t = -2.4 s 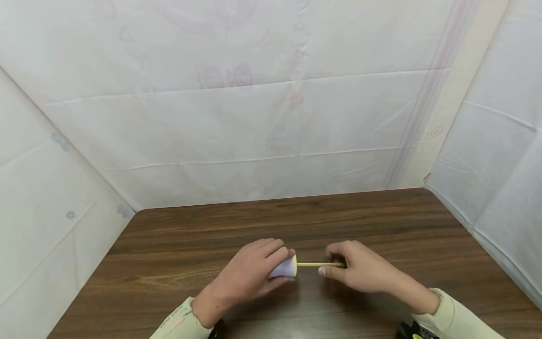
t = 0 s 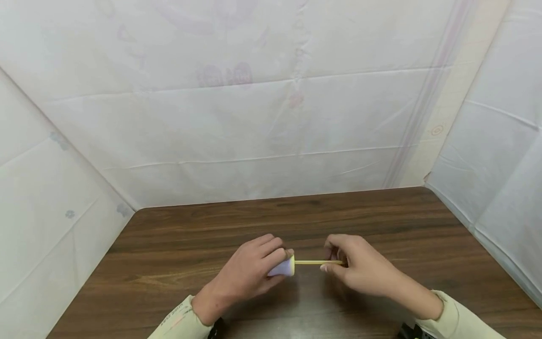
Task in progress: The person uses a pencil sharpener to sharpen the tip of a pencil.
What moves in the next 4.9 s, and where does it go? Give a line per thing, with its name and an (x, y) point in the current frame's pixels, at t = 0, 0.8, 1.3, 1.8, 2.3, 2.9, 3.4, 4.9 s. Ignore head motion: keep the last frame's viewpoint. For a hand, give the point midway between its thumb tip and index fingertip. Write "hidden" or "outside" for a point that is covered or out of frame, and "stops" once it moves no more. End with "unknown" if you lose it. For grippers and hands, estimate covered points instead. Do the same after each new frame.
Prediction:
yellow pencil: (319, 262) (318, 256) (316, 267) (317, 261) (318, 245) (318, 254) (316, 261) (317, 246)
right hand: (315, 266) (318, 252) (321, 273) (314, 266) (314, 243) (318, 251) (315, 267) (315, 246)

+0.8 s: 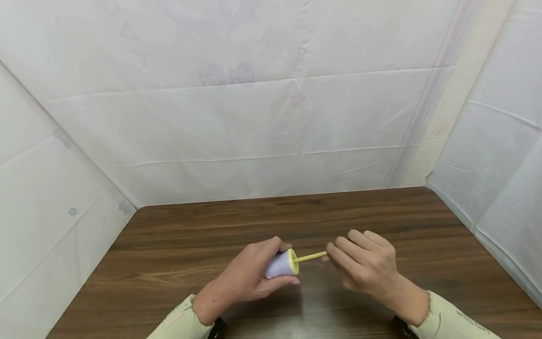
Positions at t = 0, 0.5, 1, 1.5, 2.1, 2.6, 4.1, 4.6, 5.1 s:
yellow pencil: (319, 255) (317, 266) (319, 260) (319, 244) (319, 252) (317, 260) (318, 245) (319, 260) (317, 269)
right hand: (319, 251) (322, 272) (315, 265) (316, 242) (320, 250) (316, 265) (316, 245) (318, 258) (316, 273)

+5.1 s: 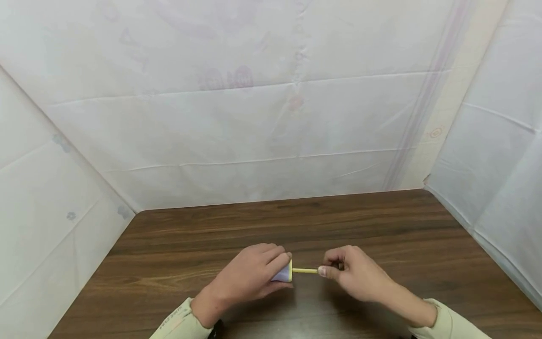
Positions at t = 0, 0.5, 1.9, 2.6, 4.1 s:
yellow pencil: (316, 271) (317, 271) (315, 260) (317, 281) (314, 261)
right hand: (315, 275) (318, 276) (314, 262) (321, 290) (315, 258)

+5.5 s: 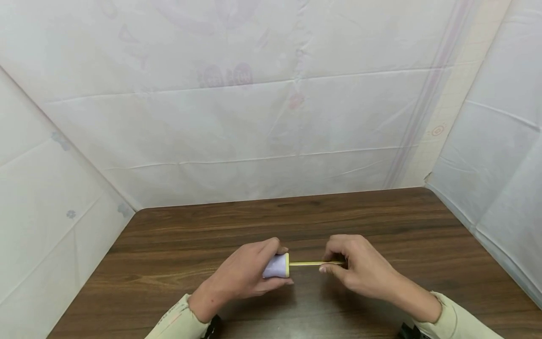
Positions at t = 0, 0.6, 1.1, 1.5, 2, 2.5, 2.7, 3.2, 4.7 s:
yellow pencil: (316, 264) (316, 262) (314, 265) (314, 275) (317, 263) (316, 256) (316, 259) (314, 261) (314, 253)
right hand: (318, 271) (322, 267) (313, 270) (315, 284) (316, 270) (330, 254) (332, 256) (320, 259) (313, 252)

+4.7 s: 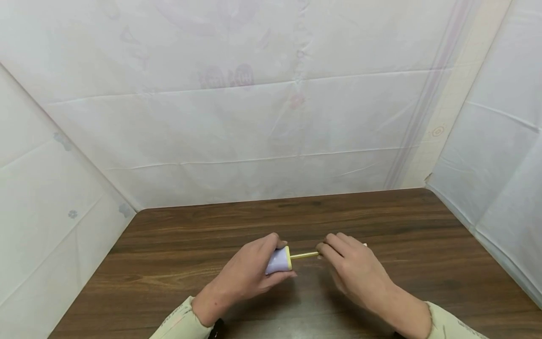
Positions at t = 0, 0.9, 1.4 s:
yellow pencil: (315, 253) (316, 256) (318, 269)
right hand: (314, 252) (319, 258) (318, 275)

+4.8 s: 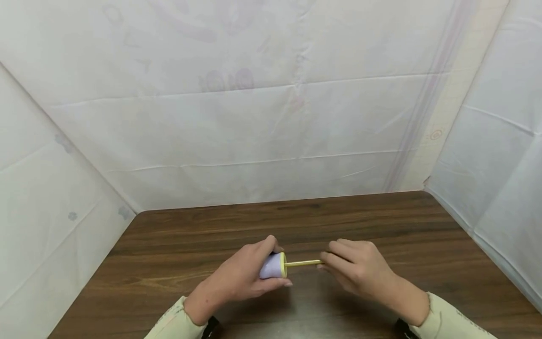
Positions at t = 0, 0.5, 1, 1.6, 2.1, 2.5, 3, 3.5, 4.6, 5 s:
yellow pencil: (313, 262) (313, 266) (312, 262) (313, 271) (312, 260) (313, 265) (312, 263) (313, 269) (313, 273) (314, 264)
right hand: (311, 265) (316, 273) (308, 268) (317, 280) (314, 261) (316, 274) (311, 268) (318, 276) (314, 281) (314, 264)

